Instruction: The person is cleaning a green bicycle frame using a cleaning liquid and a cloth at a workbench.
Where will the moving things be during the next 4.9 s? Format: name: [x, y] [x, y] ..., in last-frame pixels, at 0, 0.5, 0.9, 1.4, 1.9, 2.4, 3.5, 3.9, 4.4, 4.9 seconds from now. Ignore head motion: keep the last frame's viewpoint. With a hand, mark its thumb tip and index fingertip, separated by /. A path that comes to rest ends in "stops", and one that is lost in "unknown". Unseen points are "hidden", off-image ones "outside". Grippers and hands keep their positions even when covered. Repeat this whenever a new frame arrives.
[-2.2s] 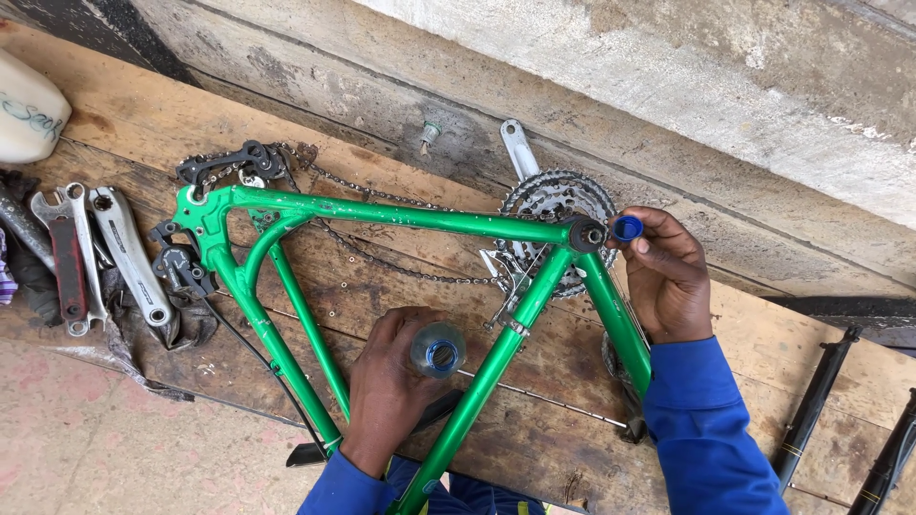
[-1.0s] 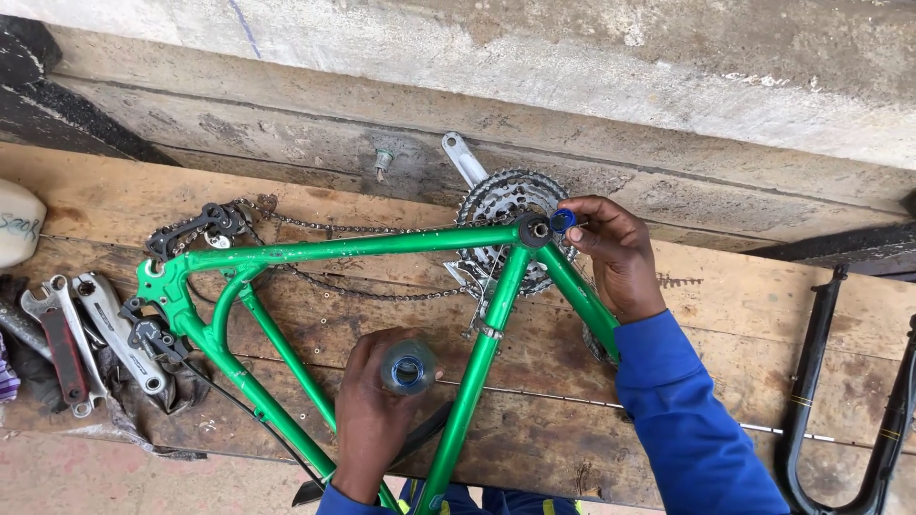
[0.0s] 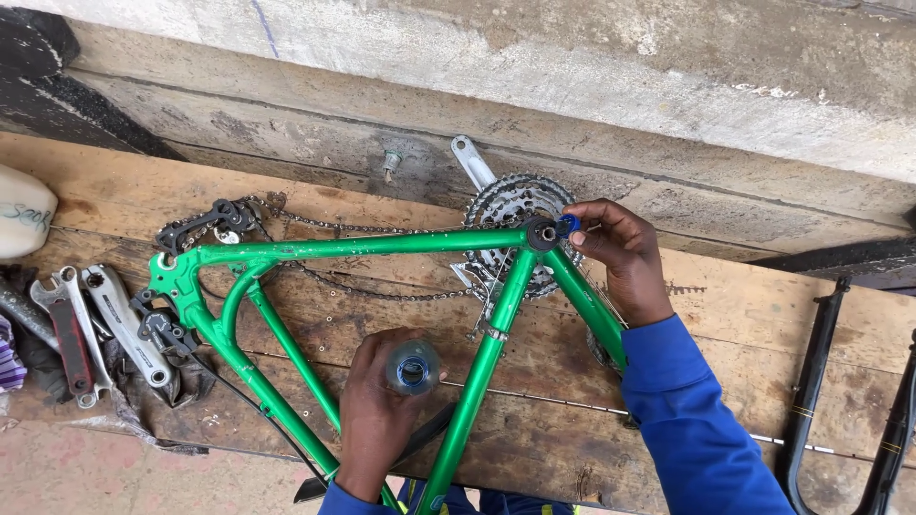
clear plastic bottle: [411, 369] [411, 367] [410, 366] [411, 368] [410, 369] [411, 367] [415, 371] [469, 382] [517, 407] [525, 423]
blue bottle cap: [570, 225] [567, 223] [566, 225] [568, 223] [567, 222] [610, 244] [600, 264] [586, 347] [590, 432] [574, 457]
left hand: [440, 375]/[419, 335] [438, 375]/[420, 333] [438, 374]/[416, 336] [437, 380]/[418, 333] [438, 377]/[419, 335] [443, 375]/[419, 334] [454, 374]/[422, 341] [494, 400]/[481, 356] [534, 443]/[524, 373] [542, 461]/[535, 390]
right hand: [570, 236]/[569, 216] [569, 235]/[568, 215] [569, 237]/[566, 216] [569, 235]/[566, 215] [567, 232]/[566, 214] [622, 256]/[611, 229] [612, 279]/[601, 250] [601, 364]/[584, 331] [588, 450]/[582, 407] [582, 455]/[562, 436]

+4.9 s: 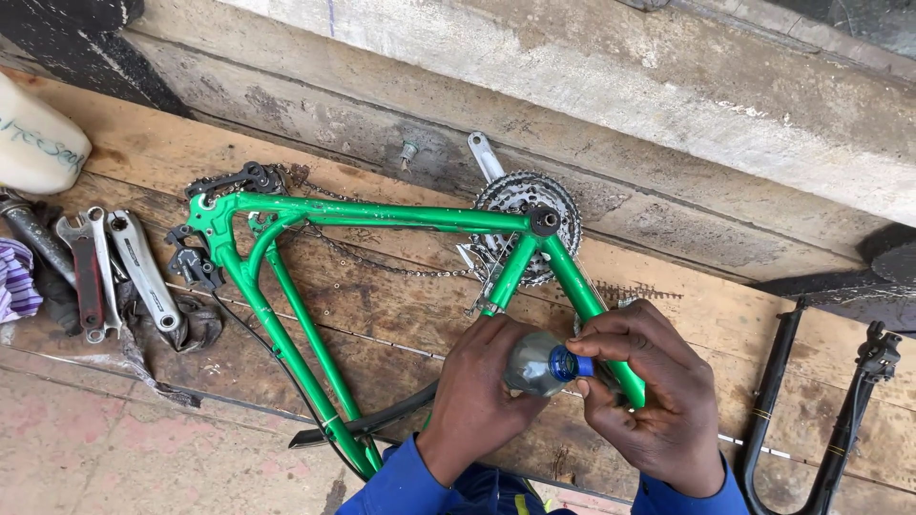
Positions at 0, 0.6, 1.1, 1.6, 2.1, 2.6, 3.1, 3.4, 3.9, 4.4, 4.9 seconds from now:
clear plastic bottle: [530, 363] [525, 361] [516, 365] [499, 375] [487, 373] [474, 365] [477, 380] [490, 385] [396, 363] [83, 332] [116, 294]
blue bottle cap: [580, 365] [569, 364] [562, 361] [544, 369] [533, 364] hidden hidden hidden [397, 341] outside [64, 288]
left hand: [542, 396]/[540, 336] [538, 394]/[536, 337] [526, 401]/[523, 345] [512, 407]/[510, 367] [505, 400]/[495, 362] [494, 379]/[480, 342] [490, 396]/[480, 377] [504, 422]/[491, 389] [444, 365]/[408, 326] [125, 298]/[51, 301] [151, 263]/[83, 265]
right hand: [586, 364]/[571, 346] [573, 366]/[562, 345] [566, 370]/[552, 343] [554, 379]/[535, 346] [545, 384]/[526, 341] [523, 340]/[532, 329] [492, 347]/[537, 372] [491, 361]/[535, 373] [541, 313]/[515, 304] [511, 347]/[504, 327] [472, 340]/[467, 323]

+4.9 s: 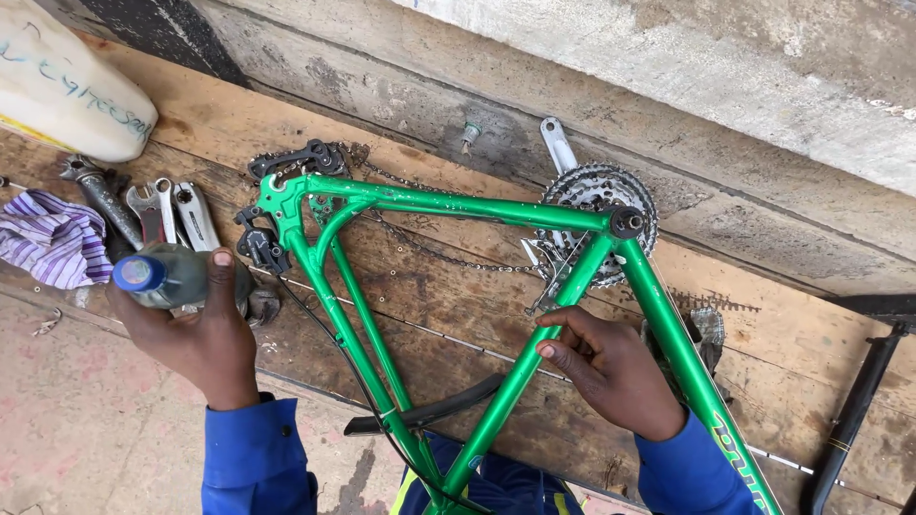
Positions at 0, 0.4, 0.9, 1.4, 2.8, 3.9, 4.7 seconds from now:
clear plastic bottle: [183, 278] [218, 327] [190, 335] [76, 154] [177, 168] stops
blue bottle cap: [137, 273] [176, 338] [161, 333] [3, 104] [127, 138] stops
purple striped cloth: [54, 239] [54, 239] [54, 239] [54, 239] outside [500, 401] [475, 420]
left hand: [219, 250]/[155, 250] [274, 301]/[193, 291] [222, 325]/[152, 290] [91, 145]/[22, 131] outside [496, 411]/[481, 407] [519, 410]/[509, 392]
right hand: [542, 350]/[534, 329] [459, 342]/[453, 310] [232, 339]/[228, 289] [142, 232]/[131, 217] [209, 269]/[202, 248] [558, 435]/[547, 430] [534, 489]/[544, 510]

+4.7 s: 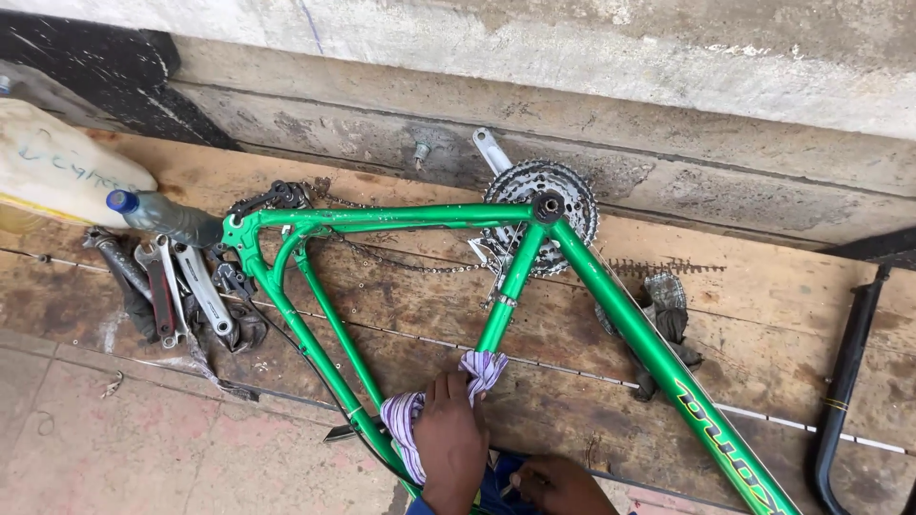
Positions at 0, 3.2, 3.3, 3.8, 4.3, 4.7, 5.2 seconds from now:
green bicycle frame: [491, 336] [481, 331] [478, 333] [479, 338] [481, 345] [480, 440] [472, 369]
purple striped cloth: [434, 405] [449, 404] [445, 404] [445, 402] [457, 396] outside outside
left hand: [474, 391]/[464, 376] [491, 368]/[478, 357] [487, 360]/[472, 351] [489, 359]/[473, 351] [482, 372]/[462, 351] outside outside
right hand: [507, 469]/[520, 489] outside outside outside outside outside outside

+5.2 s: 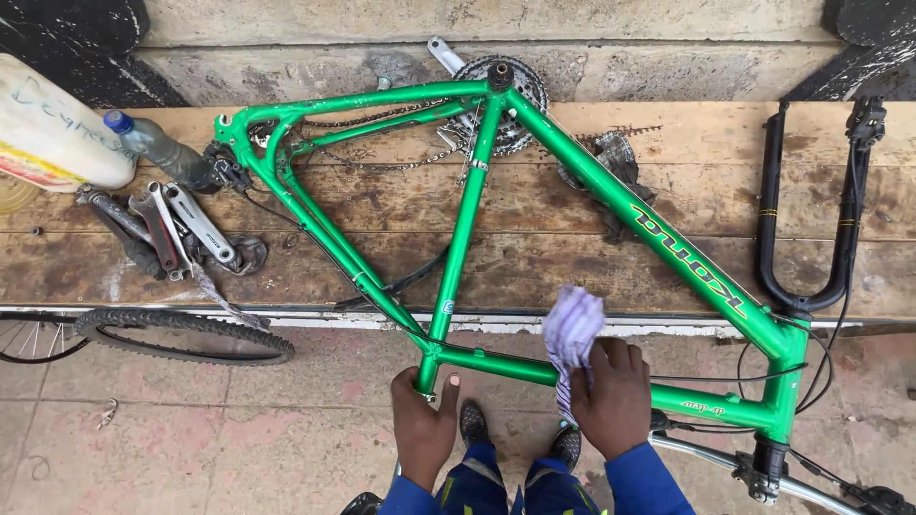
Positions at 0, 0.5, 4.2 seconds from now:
green bicycle frame: [468, 207] [477, 218] [499, 268]
purple striped cloth: [572, 336] [549, 350] [538, 398]
left hand: [451, 378]/[420, 371] [449, 389]/[441, 398] unknown
right hand: [576, 373]/[588, 354] [547, 391]/[576, 388] [559, 457]/[556, 425]

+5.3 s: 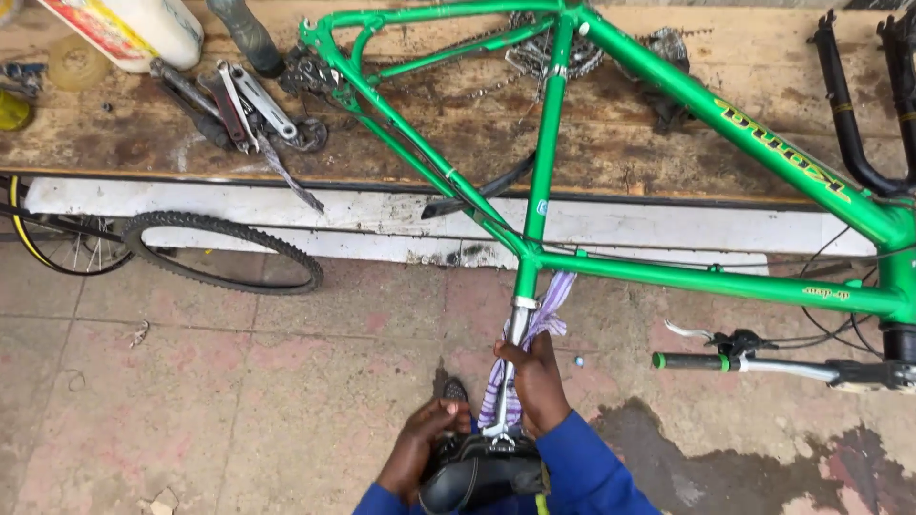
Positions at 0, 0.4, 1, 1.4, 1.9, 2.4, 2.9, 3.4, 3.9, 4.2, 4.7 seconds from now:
green bicycle frame: [547, 136] [548, 120] [516, 100] [524, 78] [561, 63] [568, 135] [570, 129] [560, 40] [564, 59] [565, 69] [559, 28]
purple striped cloth: [527, 343] [533, 326] [521, 316] [534, 299] hidden hidden hidden hidden hidden [607, 48] outside
left hand: [456, 404]/[468, 410] [466, 311]/[465, 316] [392, 131]/[393, 122] [409, 109]/[405, 102] [470, 118]/[434, 132] [466, 126]/[429, 132] [468, 99]/[436, 104] [475, 100]/[451, 110] [498, 137]/[447, 149] [498, 145]/[448, 154] [500, 143]/[451, 156]
right hand: [501, 342]/[524, 348] [501, 337]/[516, 328] [503, 297]/[499, 321] [523, 297]/[505, 321] unknown

